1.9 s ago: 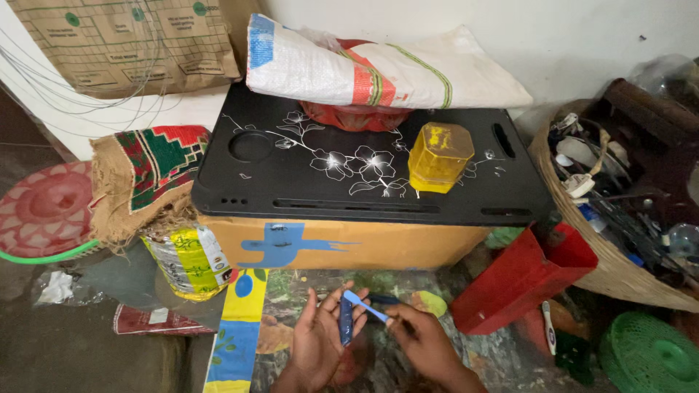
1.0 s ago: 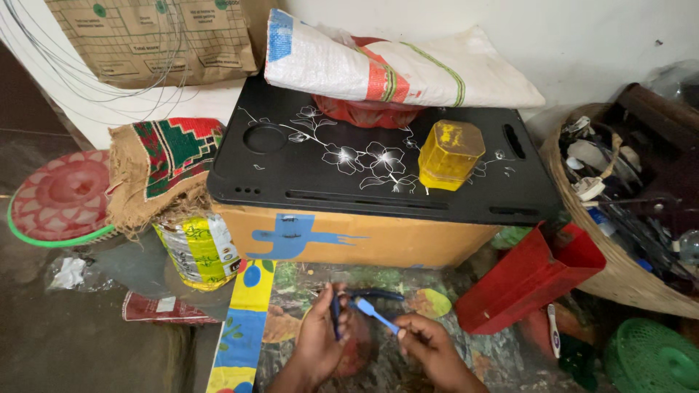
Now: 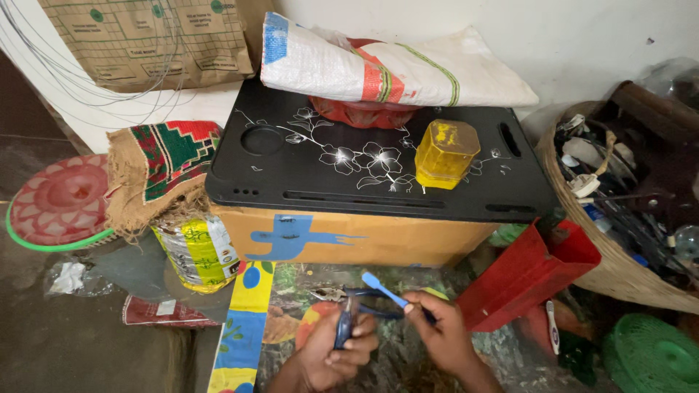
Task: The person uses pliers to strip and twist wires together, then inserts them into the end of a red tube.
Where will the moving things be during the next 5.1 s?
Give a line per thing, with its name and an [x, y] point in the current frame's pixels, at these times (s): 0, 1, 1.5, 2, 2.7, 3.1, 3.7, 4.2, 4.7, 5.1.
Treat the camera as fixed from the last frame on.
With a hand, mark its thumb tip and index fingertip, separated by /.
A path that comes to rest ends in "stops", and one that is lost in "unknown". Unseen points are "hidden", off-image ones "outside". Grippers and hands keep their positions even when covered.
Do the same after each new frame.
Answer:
blue toothbrush: [402, 302] [372, 345] [369, 348] [361, 364] [386, 332] [382, 346] [376, 312] [385, 316] [376, 313] [372, 337]
small dark blue screwdriver: [344, 325] [327, 326] [323, 323] [328, 319] [329, 320] [328, 320] [347, 336] [346, 332] [346, 325] [340, 330]
left hand: [353, 300]/[354, 332] [322, 284]/[357, 272] [318, 283]/[350, 269] [313, 278]/[343, 264] [317, 279]/[349, 264] [308, 277]/[353, 267] [364, 314]/[371, 288] [343, 291]/[367, 278] [314, 278]/[372, 276] [307, 279]/[358, 275]
right hand: [407, 307]/[403, 300] [378, 350]/[369, 339] [376, 348]/[370, 339] [372, 368]/[366, 360] [392, 336]/[387, 333] [386, 346]/[382, 343] [380, 321]/[376, 317] [390, 326]/[386, 324] [382, 321]/[379, 315] [376, 343]/[378, 346]

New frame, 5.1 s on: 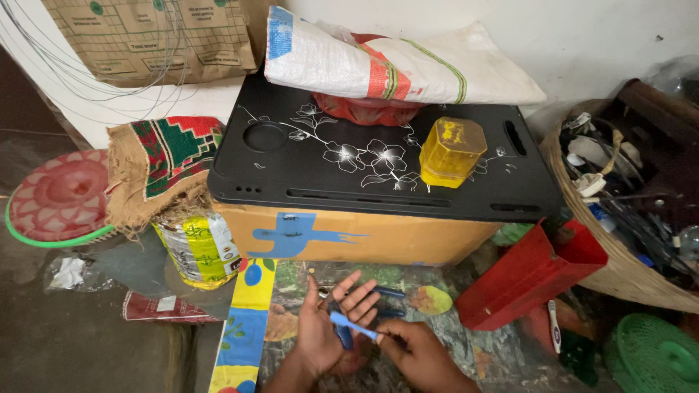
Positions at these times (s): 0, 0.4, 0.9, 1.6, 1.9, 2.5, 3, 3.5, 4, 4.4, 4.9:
blue toothbrush: [375, 336] [387, 343] [394, 327] [426, 319] [457, 317] stops
small dark blue screwdriver: [341, 327] [334, 320] [331, 318] [320, 321] [325, 325] [349, 328] [349, 328] [348, 329] [333, 311] [357, 304] hidden
crumpled brown rag: hidden hidden hidden [423, 378] [423, 378] [355, 315] [351, 329] [373, 300] [338, 328] [380, 316] [369, 290]
left hand: [308, 276]/[360, 273] [321, 280]/[349, 267] [308, 278]/[338, 260] [300, 285]/[325, 285] [304, 285]/[331, 284] [331, 281]/[369, 272] [325, 281]/[365, 272] [324, 281]/[362, 269] [314, 274]/[339, 257] [332, 282]/[370, 273] [319, 283]/[363, 275]
right hand: [377, 341]/[379, 344] [392, 348]/[391, 352] [400, 334]/[401, 337] [434, 327]/[435, 320] [414, 378]/[413, 337] [350, 307]/[349, 296] [348, 297]/[350, 296] [381, 285]/[379, 278] [354, 348]/[343, 332] [384, 307]/[381, 292] [352, 329]/[342, 308]

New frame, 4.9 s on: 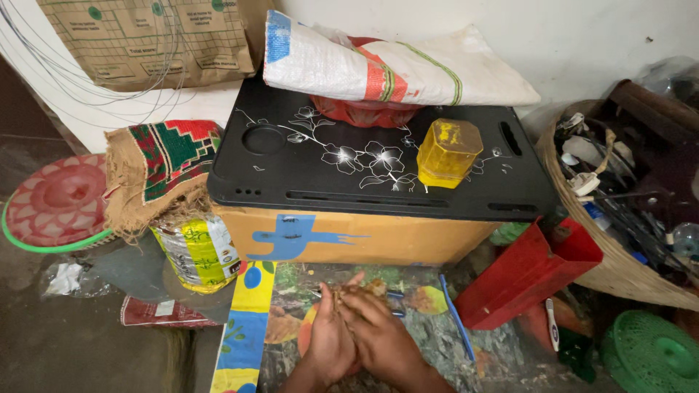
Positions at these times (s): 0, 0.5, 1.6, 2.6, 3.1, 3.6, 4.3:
small dark blue screwdriver: hidden hidden [361, 308] [364, 293] [362, 297] [375, 303] [361, 301]
crumpled brown rag: [369, 291] [359, 305] [383, 295] [385, 313] [396, 295] [421, 292] [408, 287]
left hand: [320, 285]/[363, 276] [333, 291]/[377, 284] [325, 289]/[353, 275] [348, 292]/[363, 279] [347, 292]/[364, 289] [362, 301]/[377, 298] [346, 294]/[364, 283]
right hand: [353, 330]/[342, 310] [383, 323]/[370, 311] [394, 306]/[381, 297] [379, 313]/[377, 297] [394, 302]/[393, 283] [410, 282]/[409, 275] [414, 287]/[410, 276]

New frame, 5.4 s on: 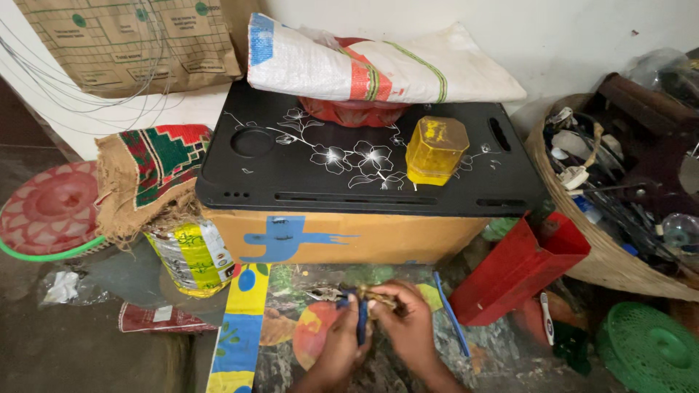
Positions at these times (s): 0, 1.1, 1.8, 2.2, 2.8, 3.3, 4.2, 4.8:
small dark blue screwdriver: [362, 320] [348, 316] [352, 303] [377, 299] [383, 296] [397, 297] hidden hidden
crumpled brown rag: [379, 299] [353, 294] [409, 350] stops
left hand: [349, 299]/[366, 322] [333, 293]/[349, 285] [338, 295]/[342, 280] [340, 297]/[354, 296] [347, 298]/[361, 290] [363, 301]/[372, 292] [344, 284]/[351, 278] [301, 294]/[306, 291]
right hand: [375, 305]/[376, 293] [361, 311]/[355, 288] [387, 335]/[386, 310] [401, 305]/[396, 293] [409, 305]/[402, 293] [416, 303]/[420, 285] [595, 247]/[600, 238] [392, 321]/[396, 292]

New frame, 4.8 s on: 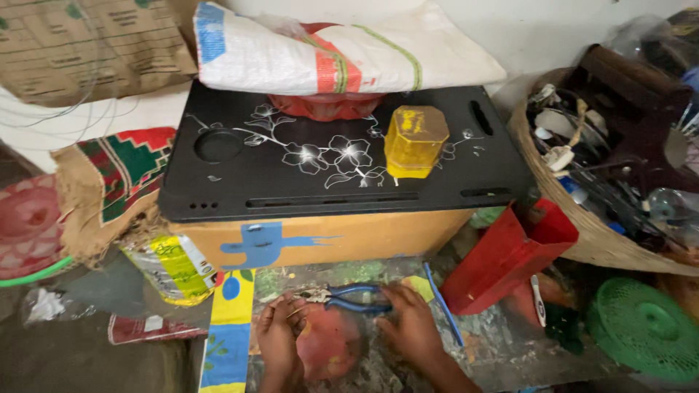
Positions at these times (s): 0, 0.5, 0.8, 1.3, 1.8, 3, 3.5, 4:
blue-handled pliers: [344, 297] [337, 297] [338, 301] [310, 320] [321, 323] [333, 335] stops
crumpled brown rag: [394, 362] [394, 362] [394, 362] [394, 362] [404, 340] [328, 322] stops
left hand: [283, 301]/[289, 296] [283, 318]/[285, 312] [283, 313]/[299, 304] [272, 304]/[304, 283] [294, 298]/[336, 293] [306, 308]/[336, 307] [299, 312]/[335, 317] [287, 314]/[338, 311]
right hand: [379, 322]/[381, 292] [362, 322]/[361, 283] [354, 321]/[358, 301] [365, 355]/[360, 313] [397, 345]/[393, 326] [332, 330]/[320, 315] [349, 312]/[351, 289] [340, 317]/[328, 301]

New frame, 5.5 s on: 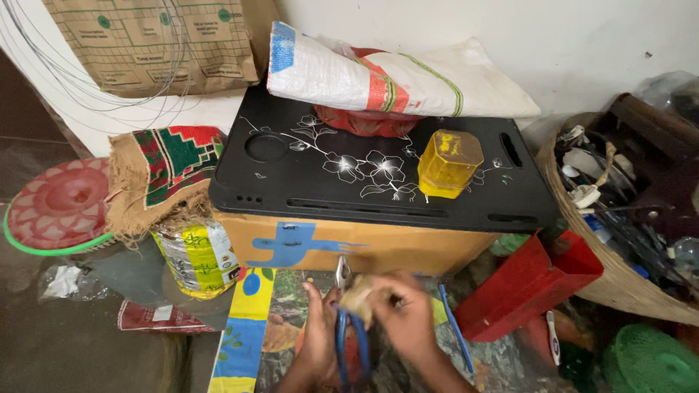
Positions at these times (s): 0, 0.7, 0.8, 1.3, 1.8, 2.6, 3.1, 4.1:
blue-handled pliers: [346, 313] [337, 305] [336, 302] [332, 302] [348, 298] [363, 302] [360, 315] [380, 299]
crumpled brown rag: [360, 298] [369, 287] [386, 285] [387, 286] [343, 320] [420, 297] [414, 283] [330, 320]
left hand: [304, 284]/[360, 288] [269, 284]/[339, 251] [265, 292]/[334, 252] [257, 291]/[312, 305] [266, 285]/[325, 307] [297, 281]/[361, 270] [302, 291]/[359, 292] [302, 295]/[352, 274]
right hand: [368, 297]/[363, 281] [371, 294]/[369, 276] [384, 290]/[381, 271] [396, 295]/[388, 277] [350, 330]/[340, 314] [422, 296]/[413, 285] [415, 284]/[417, 266] [341, 329]/[330, 319]

